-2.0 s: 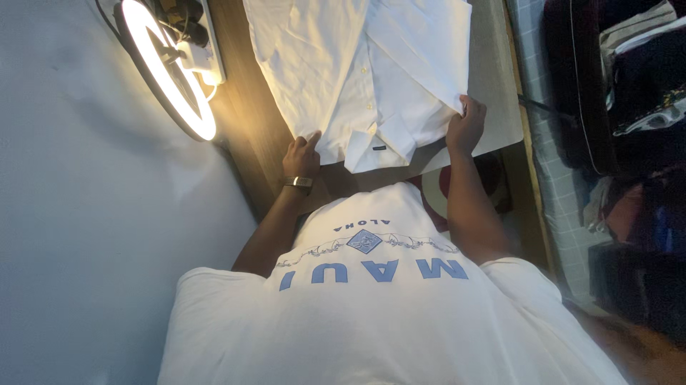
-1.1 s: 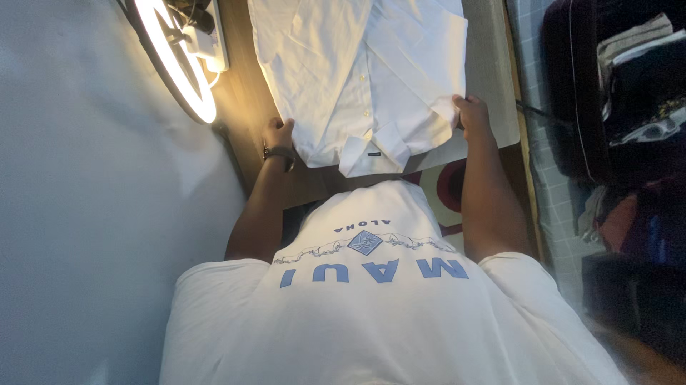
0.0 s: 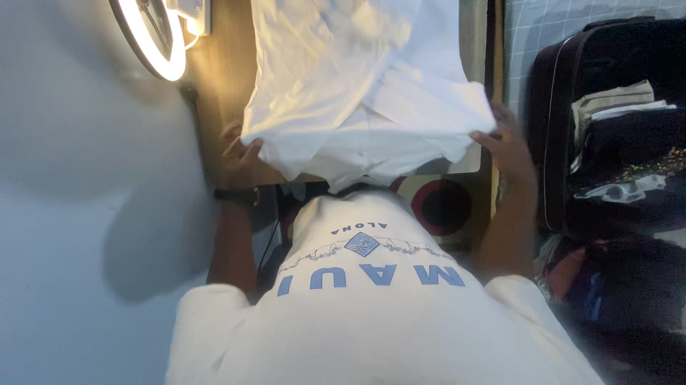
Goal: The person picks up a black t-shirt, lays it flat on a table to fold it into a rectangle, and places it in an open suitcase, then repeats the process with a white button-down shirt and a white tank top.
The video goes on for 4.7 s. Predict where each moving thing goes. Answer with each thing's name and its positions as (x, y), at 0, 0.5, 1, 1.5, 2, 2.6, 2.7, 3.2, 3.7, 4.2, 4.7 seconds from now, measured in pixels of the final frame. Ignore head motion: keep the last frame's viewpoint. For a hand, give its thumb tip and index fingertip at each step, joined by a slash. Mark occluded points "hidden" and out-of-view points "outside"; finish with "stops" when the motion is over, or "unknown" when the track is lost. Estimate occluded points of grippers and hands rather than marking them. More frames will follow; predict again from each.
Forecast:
white button-down shirt: (364, 96) (368, 92) (366, 80) (364, 87) (362, 81) (364, 76) (362, 81) (367, 85) (364, 91) (367, 88) (356, 88)
left hand: (260, 138)/(248, 123) (246, 89)/(247, 87) (256, 35)/(259, 30) (270, 29)/(260, 25) (320, 45)/(310, 11) (308, 46)/(292, 14) (316, 59)/(301, 28) (325, 82)/(314, 56) (336, 106)/(322, 75) (325, 104)/(305, 80) (410, 139)/(414, 132)
right hand: (472, 137)/(488, 108) (492, 83)/(491, 78) (471, 44)/(471, 33) (461, 42)/(469, 33) (405, 40)/(423, 15) (436, 49)/(449, 22) (431, 59)/(449, 31) (409, 84)/(425, 56) (383, 127)/(394, 97) (437, 152)/(448, 128) (457, 149)/(453, 144)

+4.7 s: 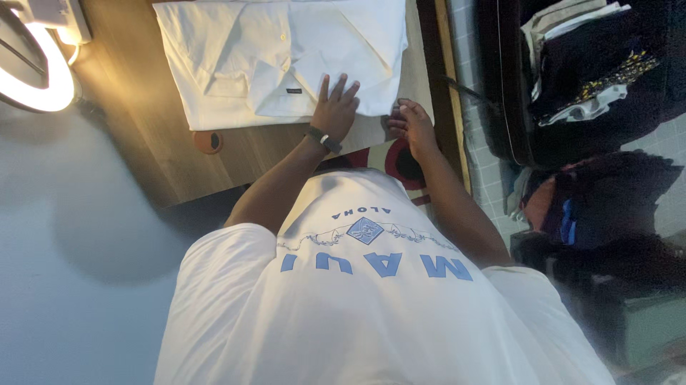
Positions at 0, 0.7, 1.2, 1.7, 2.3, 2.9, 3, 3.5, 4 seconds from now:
white button-down shirt: (284, 62) (317, 79) (328, 81) (311, 78) (308, 86) stops
left hand: (351, 109)/(354, 100) (364, 133)/(369, 117) (356, 111)/(350, 75) (245, 91)/(258, 85) (258, 77)/(266, 85) (276, 76)/(276, 43) (285, 74)/(278, 37) (286, 67)/(253, 26) (285, 65)/(247, 27)
right hand: (405, 107)/(401, 102) (405, 93)/(409, 76) (373, 73)/(366, 64) (269, 82)/(278, 44) (284, 86)/(293, 57) (290, 86)/(295, 53) (290, 85)/(293, 50) (307, 53)/(330, 10) (305, 45)/(339, 3)

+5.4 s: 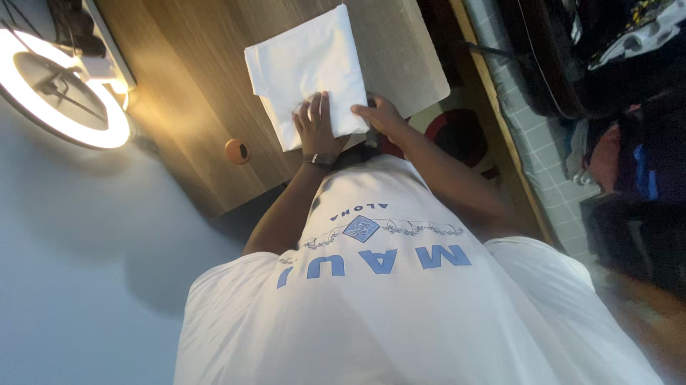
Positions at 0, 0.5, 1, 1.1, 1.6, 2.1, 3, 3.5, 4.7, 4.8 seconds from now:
white button-down shirt: (308, 77) (337, 82) (433, 125) (441, 118) (512, 172) (613, 192) outside outside outside outside
left hand: (349, 137)/(324, 95) (323, 129)/(318, 108) (371, 144)/(388, 121) (397, 138)/(415, 116) (526, 157)/(525, 140) (624, 162)/(626, 151) outside (667, 118)/(673, 97) (615, 58)/(614, 36) (617, 48)/(606, 43)
right hand: (353, 110)/(360, 105) (395, 93)/(380, 100) (501, 168)/(494, 134) (522, 179)/(498, 152) (548, 220)/(544, 206) (652, 247)/(643, 238) outside outside outside outside

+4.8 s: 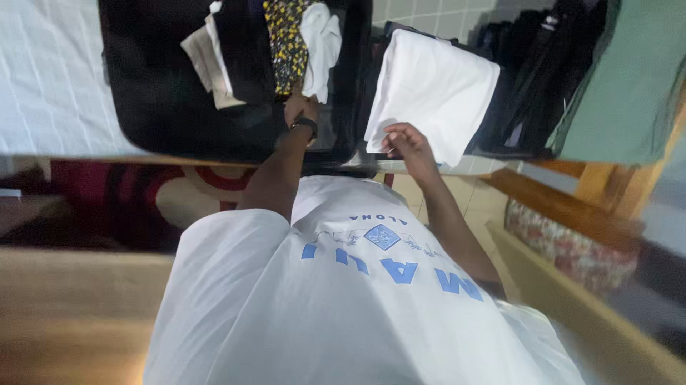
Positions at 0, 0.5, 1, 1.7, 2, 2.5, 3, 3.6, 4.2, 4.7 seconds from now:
white tank top: (319, 50) (353, 113) (287, 162) (286, 170) (274, 225) (257, 272) (243, 240) (250, 292) (290, 260) (304, 228)
left hand: (313, 94)/(307, 93) (339, 142)/(340, 133) (299, 234)/(288, 223) (272, 335)/(268, 326) (270, 376)/(241, 364) (232, 366)/(216, 351) (231, 381)/(232, 368) outside (263, 381)/(248, 363) outside/(250, 362)
right hand: (393, 134)/(387, 133) (366, 126)/(348, 139) (312, 237)/(308, 224) (294, 334)/(283, 319) outside outside outside outside outside (318, 309)/(312, 292)

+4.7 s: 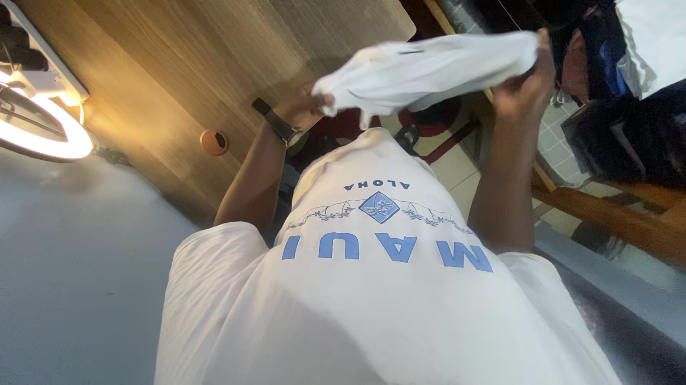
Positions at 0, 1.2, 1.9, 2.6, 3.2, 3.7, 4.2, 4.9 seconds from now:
white tank top: (423, 73) (420, 64) (402, 75) (466, 77) (297, 45) outside (252, 28) (265, 32)
left hand: (332, 101)/(342, 91) (364, 104)/(371, 71) (304, 50)/(305, 48) (284, 118)/(279, 110) (95, 85)/(101, 72) (20, 65)/(27, 48) (214, 131)/(210, 126) (223, 145)/(224, 135)
right hand: (547, 44)/(535, 36) (456, 45)/(435, 30) (525, 42)/(514, 32) outside outside outside (365, 19)/(362, 10) outside

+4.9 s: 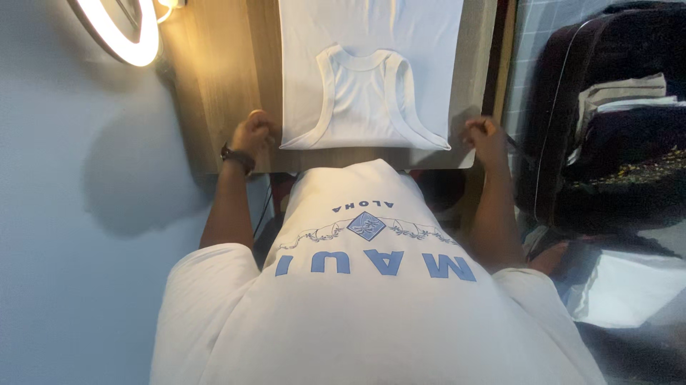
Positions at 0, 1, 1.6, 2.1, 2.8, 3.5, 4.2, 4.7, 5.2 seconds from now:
white tank top: (367, 75) (367, 70) (369, 91) (371, 92) (367, 95) (371, 94) (331, 96) (326, 87) (331, 94)
left hand: (265, 131)/(272, 123) outside (281, 91)/(285, 91) (408, 131)/(416, 117) (434, 145)/(435, 135) (433, 151)/(431, 142) (311, 153)/(308, 144) (299, 121)/(301, 107) (354, 99)/(359, 66)
right hand: (472, 130)/(470, 127) outside (466, 87)/(464, 74) (461, 111)/(465, 113) (472, 92)/(475, 92) (456, 46)/(464, 43) (294, 48)/(301, 52) (351, 88)/(350, 76) (357, 133)/(362, 107)

